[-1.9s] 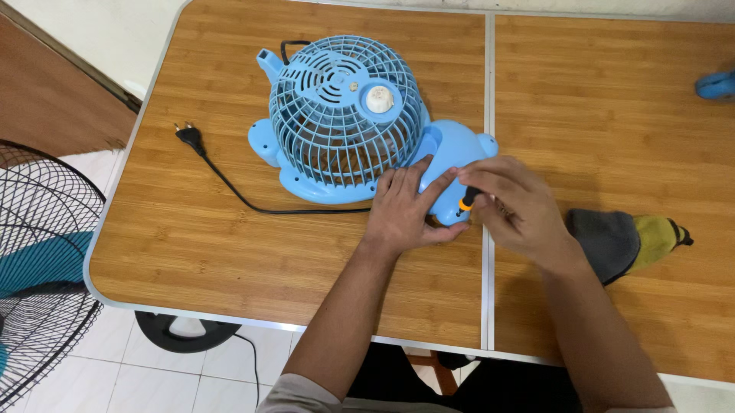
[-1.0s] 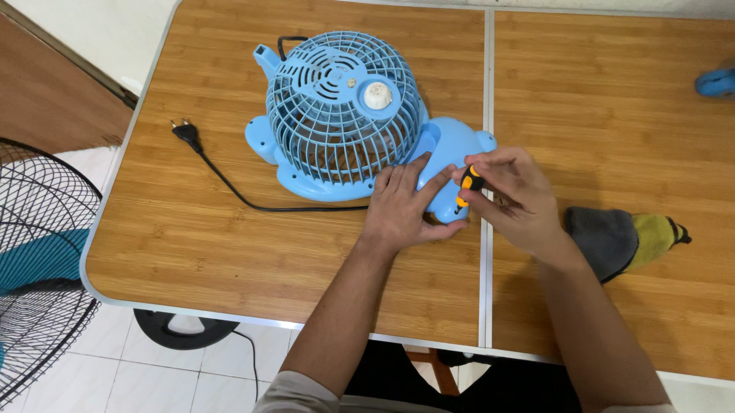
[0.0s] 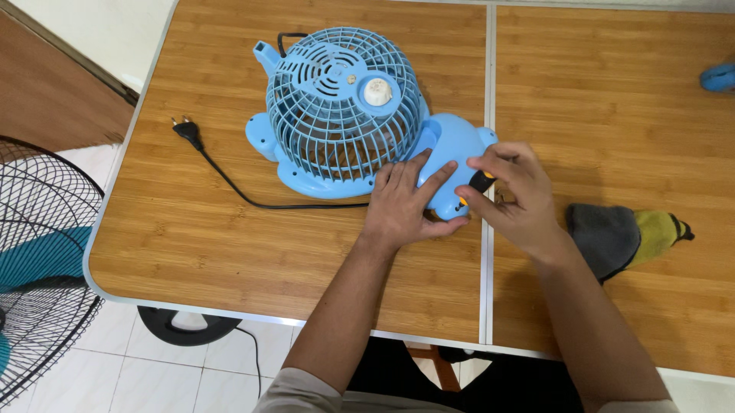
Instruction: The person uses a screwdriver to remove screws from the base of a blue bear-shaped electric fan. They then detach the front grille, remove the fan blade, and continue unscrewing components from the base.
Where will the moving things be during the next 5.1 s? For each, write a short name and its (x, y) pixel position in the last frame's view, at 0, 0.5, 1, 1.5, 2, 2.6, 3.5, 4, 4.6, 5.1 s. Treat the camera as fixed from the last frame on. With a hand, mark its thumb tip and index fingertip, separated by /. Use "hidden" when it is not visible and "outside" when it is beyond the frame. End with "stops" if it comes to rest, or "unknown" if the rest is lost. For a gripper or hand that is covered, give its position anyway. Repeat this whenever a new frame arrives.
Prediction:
right hand: (461, 192)/(473, 160) (462, 193)/(472, 155) (465, 187)/(464, 174) (465, 200)/(471, 167) (474, 193)/(474, 158) (471, 196)/(477, 166) (470, 191)/(475, 157) (459, 191)/(465, 153) (482, 193)/(482, 152) (480, 187)/(474, 155)

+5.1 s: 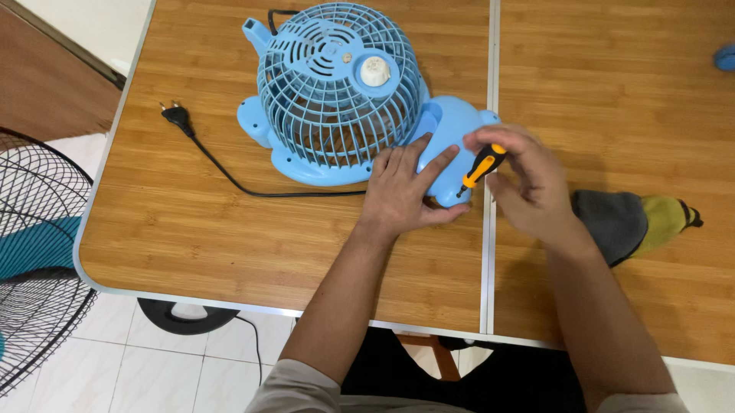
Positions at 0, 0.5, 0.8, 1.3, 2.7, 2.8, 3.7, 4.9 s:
right hand: (487, 175)/(481, 141) (494, 164)/(489, 133) (476, 170)/(488, 125) (491, 167)/(490, 127) (471, 212)/(467, 187) (472, 212)/(467, 190) (467, 207)/(464, 184) (472, 198)/(470, 180)

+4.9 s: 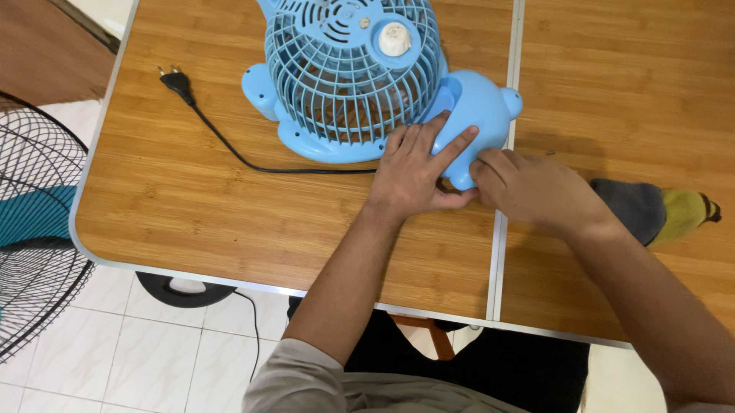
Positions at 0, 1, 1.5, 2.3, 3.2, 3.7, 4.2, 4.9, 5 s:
black and orange screwdriver: hidden hidden (537, 187) (569, 183) (601, 183) (573, 189) (630, 167) (493, 134) (494, 137)
left hand: (474, 197)/(477, 130) (472, 193)/(476, 129) (478, 193)/(477, 127) (475, 194)/(475, 130) (478, 195)/(475, 129) (477, 193)/(475, 130) (481, 198)/(456, 117) (446, 163)/(424, 130) (443, 158)/(422, 131)
right hand: (487, 187)/(486, 168) (481, 186)/(484, 173) (511, 179)/(517, 169) (545, 173)/(549, 167) (607, 175)/(614, 156) (543, 191)/(568, 173) (601, 165)/(620, 161) (470, 136)/(479, 129) (467, 145)/(472, 137)

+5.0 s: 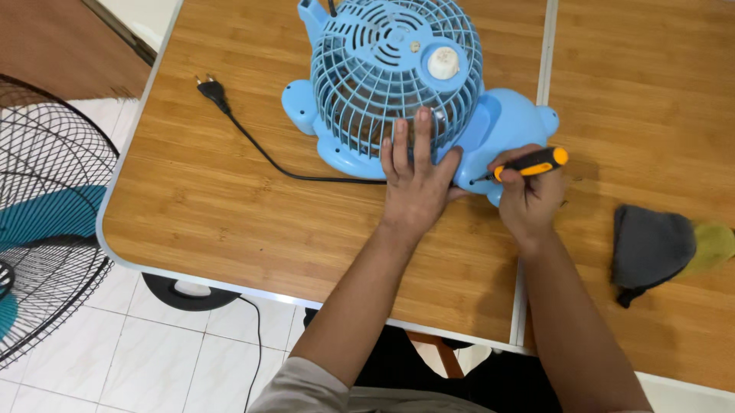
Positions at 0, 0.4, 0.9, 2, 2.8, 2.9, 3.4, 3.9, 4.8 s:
black and orange screwdriver: (529, 165) (514, 177) (501, 181) (489, 160) (486, 165) (486, 164) (486, 160) stops
left hand: (471, 181)/(454, 154) (486, 195)/(446, 150) (479, 188)/(447, 152) (486, 192)/(454, 148) stops
right hand: (503, 172)/(505, 163) (486, 185)/(496, 172) (466, 185)/(488, 177) (472, 176)/(482, 138) (472, 184)/(466, 135) (482, 184)/(473, 129) (484, 171)/(475, 134) (492, 166)/(480, 151) (496, 160)/(482, 139)

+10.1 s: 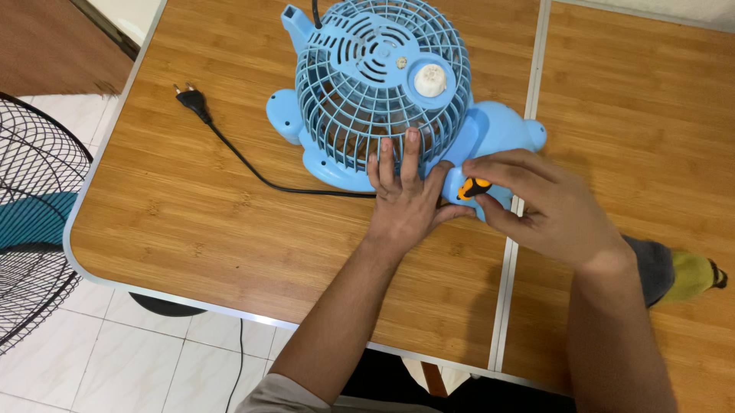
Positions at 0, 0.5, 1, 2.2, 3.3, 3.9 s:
black and orange screwdriver: (474, 187) (471, 183) (478, 179) (418, 247) (519, 314) (574, 264)
left hand: (472, 208)/(446, 163) (470, 203)/(444, 161) (472, 208)/(443, 163) (464, 192)/(443, 161) (471, 209)/(438, 158) (473, 209)/(438, 158)
right hand: (477, 205)/(471, 174) (472, 214)/(469, 175) (472, 187)/(471, 162) (468, 222)/(443, 197) (497, 301)/(532, 273) (564, 242)/(576, 229)

